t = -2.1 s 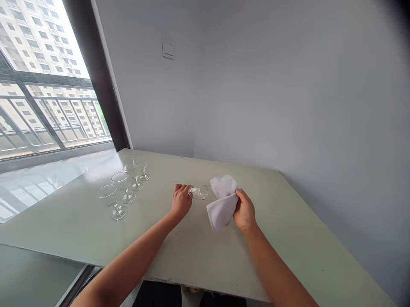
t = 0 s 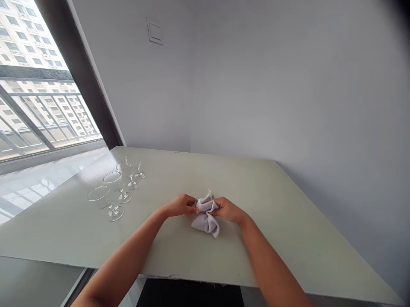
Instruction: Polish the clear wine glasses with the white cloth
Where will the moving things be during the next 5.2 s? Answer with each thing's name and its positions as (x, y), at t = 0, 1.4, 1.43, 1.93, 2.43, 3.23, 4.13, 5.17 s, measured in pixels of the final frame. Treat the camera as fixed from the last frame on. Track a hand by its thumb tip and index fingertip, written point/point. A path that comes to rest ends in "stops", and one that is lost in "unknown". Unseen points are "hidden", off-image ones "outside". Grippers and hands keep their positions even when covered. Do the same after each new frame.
white cloth: (206, 216) (226, 193) (227, 192) (213, 228) (199, 227) (198, 232) (200, 234) (200, 234)
clear wine glass: (201, 205) (187, 202) (187, 201) (202, 212) (206, 196) (188, 198) (183, 185) (261, 172)
left hand: (199, 211)/(196, 209) (182, 212)/(188, 213) (182, 211)/(187, 212) (195, 221)/(198, 213) (201, 211)/(200, 199) (196, 197)/(183, 186) (194, 191)/(179, 173) (190, 202)/(191, 193)
right hand: (208, 213)/(205, 212) (227, 202)/(214, 197) (230, 201)/(217, 195) (205, 201)/(206, 207) (197, 203)/(185, 207) (197, 215)/(196, 207) (200, 204)/(204, 190) (254, 179)/(255, 181)

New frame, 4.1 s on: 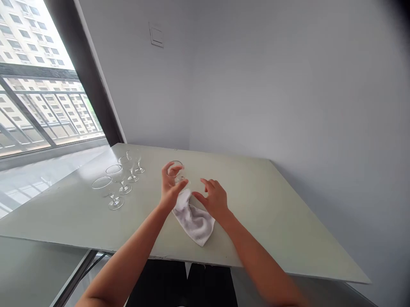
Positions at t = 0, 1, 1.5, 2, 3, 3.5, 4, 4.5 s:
white cloth: (194, 220) (194, 220) (194, 220) (180, 206) (185, 197) (196, 198) (203, 205) (192, 211)
clear wine glass: (179, 174) (253, 169) stops
clear wine glass: (136, 163) (136, 163) (136, 163) (151, 168) (189, 181) (193, 188) (192, 196) (187, 199)
left hand: (188, 179)/(175, 164) (186, 194)/(188, 186) (152, 164)/(138, 166) unknown
right hand: (194, 193)/(199, 181) (248, 176)/(249, 177) (253, 186)/(255, 189) (181, 224)/(177, 212) (197, 183)/(192, 182) (202, 186)/(199, 192) (203, 195)/(202, 201) (198, 207)/(194, 206)

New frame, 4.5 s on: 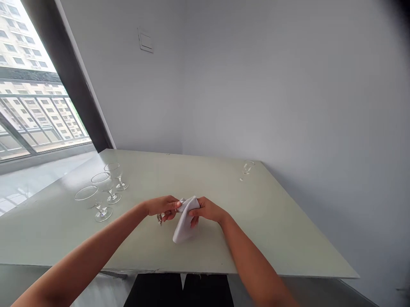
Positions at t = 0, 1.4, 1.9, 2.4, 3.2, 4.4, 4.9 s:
white cloth: (185, 218) (186, 196) (197, 198) (199, 192) (199, 191) (191, 192) (192, 194)
clear wine glass: (179, 206) (176, 197) (190, 196) (197, 184) (186, 190) (181, 186) (179, 181)
left hand: (183, 203)/(180, 214) (177, 206)/(173, 210) (190, 203)/(189, 190) (193, 200)/(191, 184) (190, 187)/(185, 181) (179, 173)/(179, 176) (180, 178)/(177, 171)
right hand: (191, 214)/(187, 213) (179, 213)/(176, 203) (204, 186)/(200, 191) (193, 194)/(190, 191) (195, 198)/(193, 197) (195, 202)/(187, 201) (196, 190)/(195, 190)

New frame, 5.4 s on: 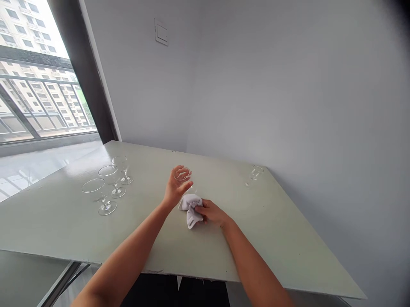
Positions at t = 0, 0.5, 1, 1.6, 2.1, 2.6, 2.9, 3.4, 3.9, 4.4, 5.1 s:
white cloth: (192, 209) (200, 216) (200, 216) (200, 216) (200, 216) (200, 216) (198, 212) (215, 206) (198, 204) (201, 211) (200, 217)
clear wine glass: (184, 178) (194, 183) (240, 174) (245, 174) stops
clear wine glass: (123, 169) (123, 169) (123, 169) (123, 169) (123, 169) (134, 169) (141, 169) (189, 180) (195, 189) (201, 194) (194, 209)
left hand: (191, 182)/(184, 168) (202, 193)/(192, 171) (210, 209)/(211, 202) (208, 205)/(209, 198) (148, 173)/(131, 175) unknown
right hand: (195, 207)/(194, 208) (194, 192)/(192, 195) (235, 180)/(234, 181) (238, 180)/(238, 183) (242, 192)/(241, 190) (217, 197)/(215, 200) (199, 204)/(204, 206) (224, 187)/(224, 187) (202, 196)/(198, 186) (206, 196)/(202, 201) (201, 214)/(196, 214)

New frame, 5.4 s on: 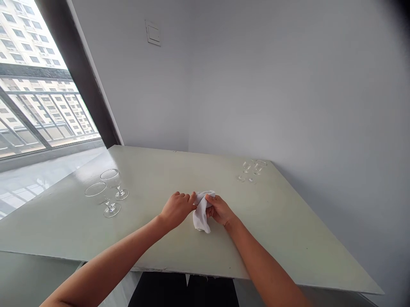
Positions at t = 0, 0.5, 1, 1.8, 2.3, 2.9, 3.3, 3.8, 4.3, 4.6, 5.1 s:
white cloth: (202, 212) (204, 213) (198, 214) (217, 182) (209, 204) (214, 188) (210, 192) (206, 197) (201, 223) (204, 195) (207, 191)
clear wine glass: (199, 200) (196, 204) (197, 198) (188, 188) (205, 206) (212, 182) (211, 184) (197, 189) (194, 186) (190, 186) (179, 185)
left hand: (196, 206)/(195, 196) (194, 203)/(193, 208) (188, 203)/(192, 195) (184, 197)/(185, 199) (195, 212)/(199, 200) (205, 196)/(206, 181) (209, 195)/(208, 182) (203, 188)/(198, 184) (198, 193)/(202, 185) (199, 187)/(194, 181) (184, 180)/(182, 182)
right hand: (207, 194)/(204, 205) (206, 211)/(205, 213) (203, 200)/(198, 210) (210, 198)/(206, 185) (209, 195)/(210, 201) (214, 190)/(209, 189) unknown

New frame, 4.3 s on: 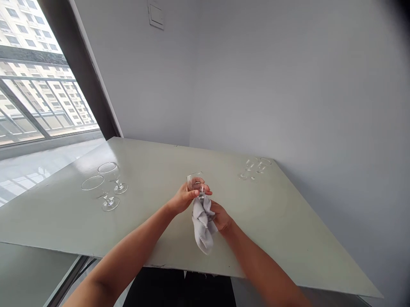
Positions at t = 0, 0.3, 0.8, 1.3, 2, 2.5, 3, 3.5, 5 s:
white cloth: (203, 223) (206, 193) (209, 190) (199, 202) (196, 229) (196, 229) (196, 229) (196, 229) (199, 220)
clear wine glass: (197, 184) (192, 183) (179, 181) (184, 178) (186, 180) (269, 176) (275, 173) (272, 171) (272, 171)
left hand: (200, 192)/(204, 183) (201, 184)/(195, 177) (185, 176)/(183, 178) (190, 176)/(193, 176) (199, 187)/(188, 175) (211, 208)/(213, 191) (211, 205)/(212, 191) (211, 205)/(212, 191) (128, 178)/(109, 185)
right hand: (204, 205)/(202, 208) (203, 201)/(201, 199) (207, 198)/(205, 186) (205, 193)/(203, 191) (204, 192)/(203, 188) (257, 181)/(253, 184) (267, 179)/(268, 178) (260, 180)/(259, 180) (208, 197)/(208, 198)

